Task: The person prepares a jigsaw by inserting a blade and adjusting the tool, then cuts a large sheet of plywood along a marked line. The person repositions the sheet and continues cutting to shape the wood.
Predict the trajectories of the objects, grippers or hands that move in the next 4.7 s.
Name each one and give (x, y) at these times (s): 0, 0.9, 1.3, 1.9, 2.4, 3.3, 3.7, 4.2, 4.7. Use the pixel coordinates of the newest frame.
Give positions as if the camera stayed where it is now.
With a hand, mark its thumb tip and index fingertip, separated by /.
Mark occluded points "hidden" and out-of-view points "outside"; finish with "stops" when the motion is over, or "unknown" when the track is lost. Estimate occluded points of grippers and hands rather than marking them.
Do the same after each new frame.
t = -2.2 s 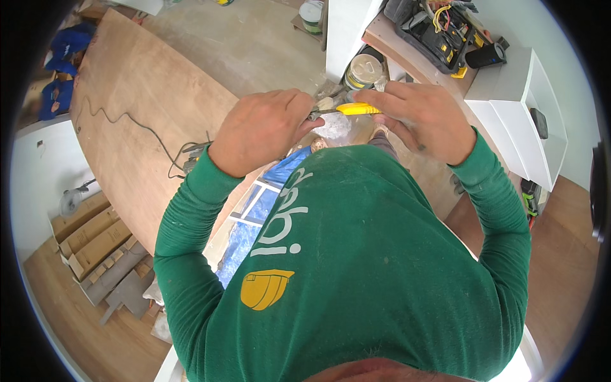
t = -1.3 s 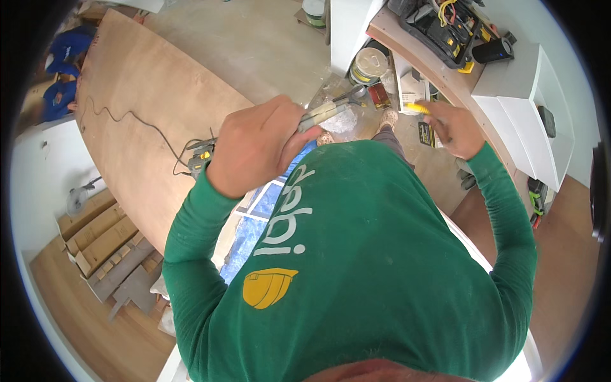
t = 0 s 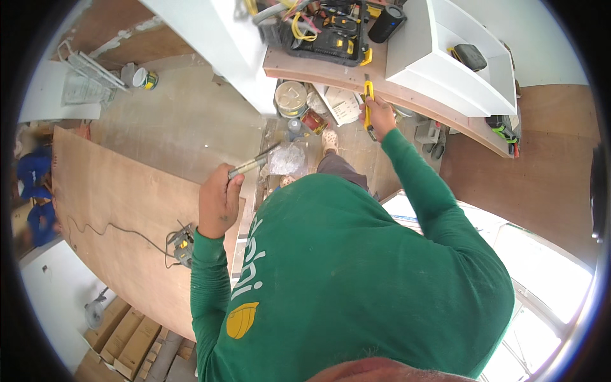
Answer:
yellow utility knife: (368, 100) (366, 70) (364, 71) (372, 55) stops
hex key set in grey holder: (248, 166) (294, 113) (304, 98) (345, 87) (344, 59) (350, 51) (345, 50) (344, 51) (346, 61)
left hand: (241, 175)/(236, 179) (288, 116)/(282, 126) (302, 96)/(294, 112) (341, 88)/(332, 87) (344, 50)/(327, 53) (347, 44)/(347, 49) (351, 48)/(349, 52) (351, 52)/(351, 55) (347, 59)/(354, 65)
right hand: (366, 99)/(361, 101) (369, 63)/(364, 67) (362, 68)/(362, 66) (368, 77)/(357, 74) (359, 62)/(351, 63) (361, 56)/(352, 60) (357, 59)/(348, 64) (354, 46)/(350, 51) (357, 48)/(353, 51)

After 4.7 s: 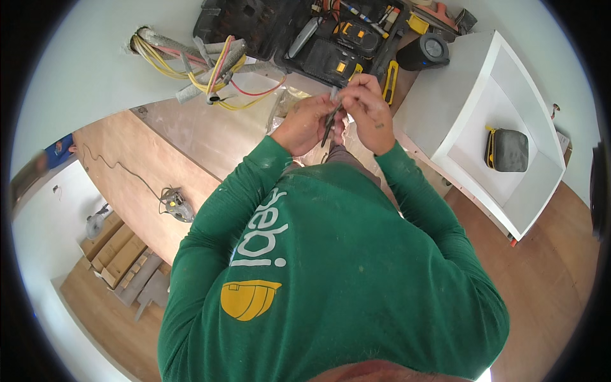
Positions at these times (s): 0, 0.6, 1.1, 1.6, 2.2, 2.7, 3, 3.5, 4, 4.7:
single metal hex key: (340, 97) (367, 131) (312, 143) (269, 154) (176, 190) (161, 211) (175, 203) (168, 226) (169, 233) (172, 222)
grey and yellow corded jigsaw: (176, 204) (176, 204) (176, 204) (186, 196) (172, 220) (165, 236) (165, 241) (165, 239) (169, 237) (171, 241)
left hand: (334, 101)/(341, 109) (331, 57)/(333, 45) (241, 154)/(232, 150) (174, 194)/(185, 201) (168, 217)/(172, 206) (158, 220)/(167, 204) (160, 223)/(166, 207) (153, 219)/(166, 205) (166, 220)/(171, 209) (171, 217)/(177, 205)
right hand: (341, 100)/(336, 100) (374, 112)/(365, 115) (355, 122)/(352, 125) (265, 153)/(270, 152) (175, 191)/(177, 189) (163, 215)/(162, 210) (176, 207)/(176, 200) (169, 230)/(166, 224) (171, 234)/(168, 231) (169, 231)/(173, 221)

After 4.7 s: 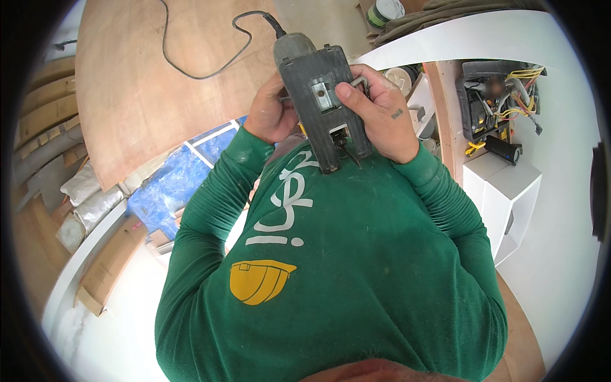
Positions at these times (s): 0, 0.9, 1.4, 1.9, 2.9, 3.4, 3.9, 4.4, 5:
grey and yellow corded jigsaw: (320, 100) (324, 98) (327, 101) (317, 100) (372, 100) (486, 71) (552, 58) (550, 71) (546, 72)
left hand: (289, 67)/(315, 66) (302, 72)/(316, 66) (302, 72)/(318, 68) (289, 76)/(314, 75) (314, 84)/(329, 79) (391, 29)/(412, 34) outside outside/(504, 4) outside/(505, 13)
right hand: (339, 85)/(331, 79) (335, 86)/(328, 71) (336, 85)/(326, 74) (353, 73)/(338, 74) (450, 113)/(454, 107) (395, 111)/(428, 59) (475, 46)/(526, 27) unknown

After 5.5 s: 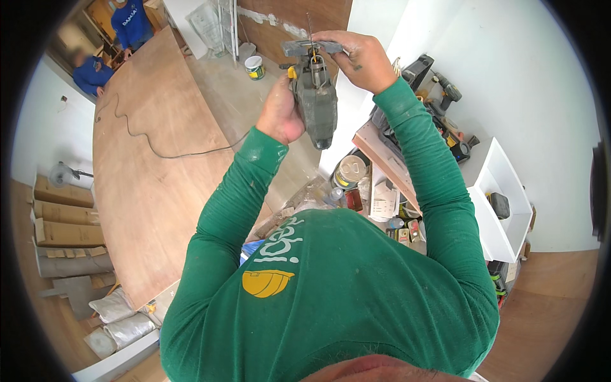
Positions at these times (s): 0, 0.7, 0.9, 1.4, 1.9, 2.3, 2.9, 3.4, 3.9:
grey and yellow corded jigsaw: (315, 92) (315, 96) (315, 96) (313, 101) (311, 111) (310, 104) (308, 101) (308, 101) (311, 121)
left hand: (290, 70)/(319, 74) (286, 74)/(318, 79) (279, 73)/(318, 81) (285, 78)/(318, 80) (289, 88)/(313, 89) (289, 80)/(314, 85) (291, 81)/(312, 82) (288, 91)/(309, 87) (287, 100)/(310, 97)
right hand: (334, 53)/(315, 37) (335, 57)/(314, 41) (337, 59)/(313, 42) (334, 65)/(306, 50) (330, 73)/(305, 58) (328, 66)/(316, 39) (304, 128)/(324, 86) (307, 135)/(330, 96) (308, 163)/(327, 124)

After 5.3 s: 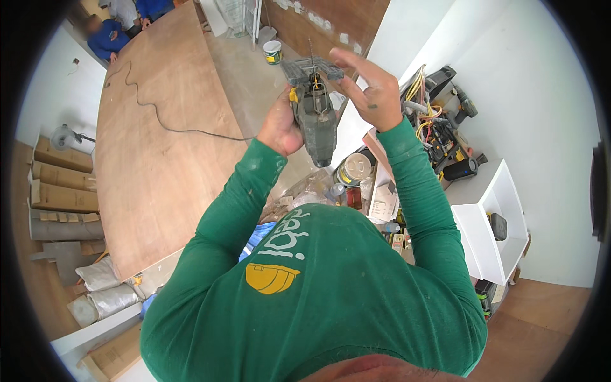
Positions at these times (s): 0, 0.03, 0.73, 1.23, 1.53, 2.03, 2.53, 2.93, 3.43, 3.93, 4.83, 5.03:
grey and yellow corded jigsaw: (315, 111) (315, 111) (294, 87) (301, 100) (321, 156) (321, 217) (283, 234) (248, 236) (281, 229) (270, 220) (265, 216) (265, 215)
left hand: (294, 83)/(317, 85) (294, 81)/(316, 83) (285, 72)/(299, 72) (290, 85)/(304, 86) (302, 140)/(320, 138) (305, 218)/(321, 210) (290, 257)/(299, 254) (257, 274)/(258, 263) (278, 238)/(277, 232) (270, 231)/(270, 228) (258, 225)/(272, 223) (258, 223)/(272, 223)
right hand: (339, 75)/(339, 50) (341, 74)/(345, 48) (376, 258)/(381, 262) (358, 214)/(368, 202) (324, 191)/(336, 158) (333, 231)/(329, 207) (296, 246)/(291, 225) (266, 249)/(257, 224) (278, 238)/(288, 225) (258, 223)/(274, 212) (256, 228)/(269, 201) (256, 228)/(268, 200)

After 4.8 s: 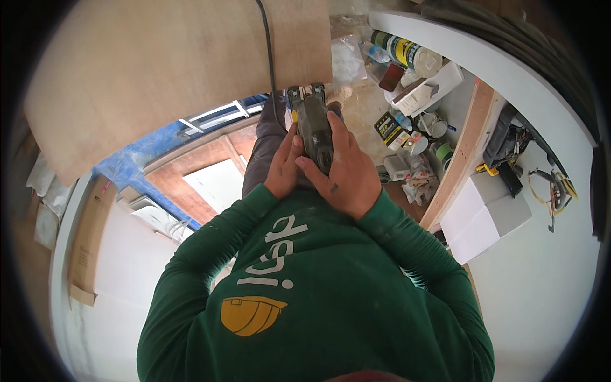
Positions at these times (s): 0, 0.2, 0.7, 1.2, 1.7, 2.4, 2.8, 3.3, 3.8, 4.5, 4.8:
grey and yellow corded jigsaw: (313, 126) (314, 125) (315, 125) (315, 125) (365, 148) (447, 190) (513, 166) (537, 171) (470, 242) (452, 208) (458, 223)
left hand: (295, 136)/(307, 120) (296, 134)/(308, 120) (297, 137)/(302, 124) (299, 134)/(304, 121) (360, 153)/(346, 124) (441, 136)/(460, 155) (527, 105)/(525, 128) (550, 100)/(546, 128) (497, 203)/(493, 198) (473, 146)/(474, 149) (482, 171)/(480, 172)
right hand: (303, 164)/(337, 112) (302, 164)/(337, 110) (302, 162)/(337, 112) (303, 157)/(338, 104) (366, 181)/(398, 143) (411, 240)/(472, 220) (476, 221)/(517, 197) (491, 240)/(532, 208) (451, 288)/(507, 248) (450, 262)/(497, 225) (443, 272)/(496, 238)

